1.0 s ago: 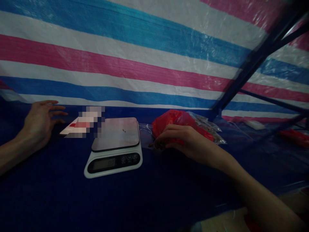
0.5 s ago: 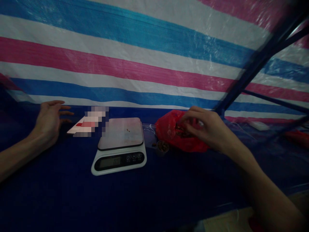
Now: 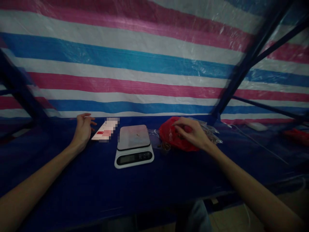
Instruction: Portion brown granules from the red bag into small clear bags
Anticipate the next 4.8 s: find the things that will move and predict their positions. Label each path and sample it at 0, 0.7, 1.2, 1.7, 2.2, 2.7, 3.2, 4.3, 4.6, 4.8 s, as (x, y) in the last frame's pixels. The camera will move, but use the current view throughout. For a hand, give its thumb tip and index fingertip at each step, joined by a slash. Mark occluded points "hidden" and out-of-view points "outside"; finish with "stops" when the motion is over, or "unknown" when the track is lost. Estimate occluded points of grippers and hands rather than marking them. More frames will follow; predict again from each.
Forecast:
small clear plastic cup: (166, 148) hidden hidden (166, 147) (142, 133) (139, 135) stops
right hand: (177, 127)/(173, 127) (157, 163)/(150, 159) (152, 161)/(148, 162) (165, 156)/(160, 139) (141, 137)/(137, 120) (155, 126)/(152, 116) (153, 131)/(148, 121) (158, 130)/(152, 124) (156, 132)/(153, 127) (157, 130)/(157, 132)

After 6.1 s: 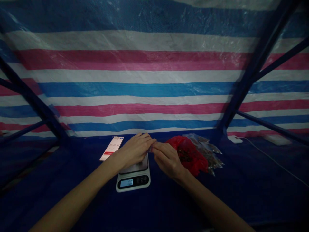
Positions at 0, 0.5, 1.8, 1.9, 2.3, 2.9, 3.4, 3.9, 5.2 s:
small clear plastic cup: hidden hidden (134, 154) (133, 152) (135, 155) (128, 153) (152, 143) (154, 148) hidden
small clear zip bag: hidden hidden (130, 158) (130, 158) (131, 162) (131, 163) (125, 157) (129, 158) (141, 159)
left hand: (147, 149)/(155, 145) (146, 159)/(150, 155) (130, 150)/(132, 145) (129, 150)/(132, 144) (131, 153)/(132, 151) (132, 155)/(133, 148) (127, 145)/(128, 141) (130, 144)/(130, 147) (136, 147)/(138, 153)
right hand: (156, 153)/(148, 152) (146, 164)/(142, 165) (131, 158)/(132, 147) (129, 157)/(131, 146) (131, 159)/(138, 150) (132, 156)/(123, 148) (150, 142)/(150, 139) (150, 151)/(150, 145) (147, 147)/(148, 153)

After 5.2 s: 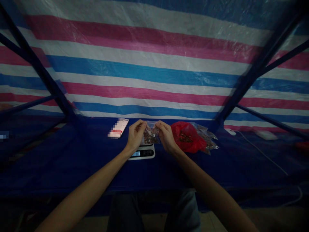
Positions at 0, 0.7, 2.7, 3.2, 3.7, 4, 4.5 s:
left hand: (147, 123)/(148, 128) (150, 125)/(149, 129) (110, 126)/(106, 129) unknown
right hand: (156, 124)/(156, 129) (153, 126)/(153, 131) (186, 127)/(179, 124) (185, 142)/(182, 136) (184, 134)/(179, 132) (183, 130)/(179, 131) (176, 124)/(174, 124)

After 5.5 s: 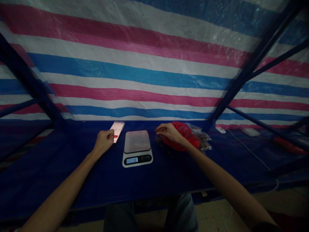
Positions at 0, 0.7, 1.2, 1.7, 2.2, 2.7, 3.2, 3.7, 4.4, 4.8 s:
left hand: (111, 138)/(109, 141) (111, 137)/(108, 142) (114, 138)/(112, 142) (114, 136)/(113, 142) (114, 136)/(113, 141) (116, 136)/(116, 141) (116, 137)/(115, 142) (114, 138)/(113, 142) (110, 137)/(108, 140) (112, 138)/(110, 142)
right hand: (156, 134)/(156, 132) (155, 133)/(156, 130) (157, 133)/(156, 131) (159, 133)/(158, 131) (182, 134)/(176, 134) (169, 156)/(167, 153) (172, 150)/(169, 152) (180, 166)/(177, 165) (160, 135)/(156, 134) (163, 144)/(160, 144)

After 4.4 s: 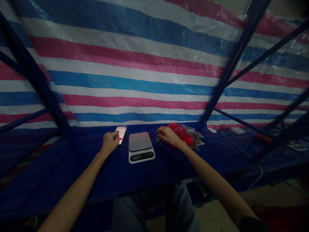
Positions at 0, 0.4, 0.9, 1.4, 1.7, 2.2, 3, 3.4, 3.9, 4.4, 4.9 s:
right hand: (159, 134)/(156, 134) (163, 142)/(160, 142) (163, 134)/(160, 134) (179, 150)/(177, 150) (170, 141)/(169, 142) (174, 134)/(170, 134) (172, 131)/(169, 132) (170, 129)/(167, 129) (158, 135)/(155, 135) (154, 132)/(153, 132) (158, 149)/(153, 146)

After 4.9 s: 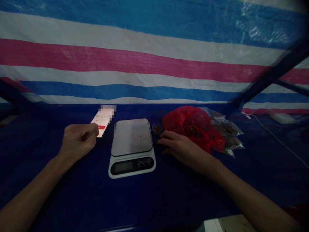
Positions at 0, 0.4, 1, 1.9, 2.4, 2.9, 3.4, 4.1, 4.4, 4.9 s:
small clear plastic cup: (157, 130) (157, 130) (157, 130) (157, 130) (157, 130) (157, 130) (159, 128) (170, 134) (176, 136) (157, 126)
right hand: (163, 150)/(154, 146) (165, 142)/(157, 146) (165, 131)/(161, 135) (154, 148)/(149, 146) (159, 125)/(157, 125) (167, 147)/(166, 147) (156, 134)/(154, 123) (193, 122)/(187, 117) (168, 143)/(171, 133) (152, 132)/(159, 129)

